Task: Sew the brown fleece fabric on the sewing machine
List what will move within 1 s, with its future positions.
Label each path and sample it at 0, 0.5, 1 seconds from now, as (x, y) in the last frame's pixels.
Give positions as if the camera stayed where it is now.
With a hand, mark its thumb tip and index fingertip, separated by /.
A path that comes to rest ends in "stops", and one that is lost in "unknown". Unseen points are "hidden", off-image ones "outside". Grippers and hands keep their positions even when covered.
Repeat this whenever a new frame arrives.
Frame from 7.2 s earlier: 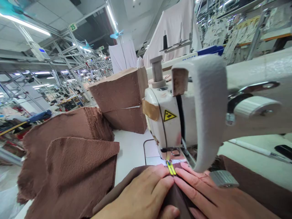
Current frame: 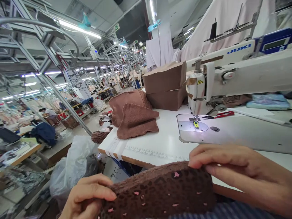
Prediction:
brown fleece garment piece with leopard-print side: (157, 192) (121, 203) outside
left hand: (100, 195)/(112, 198) (85, 198)/(88, 200) outside

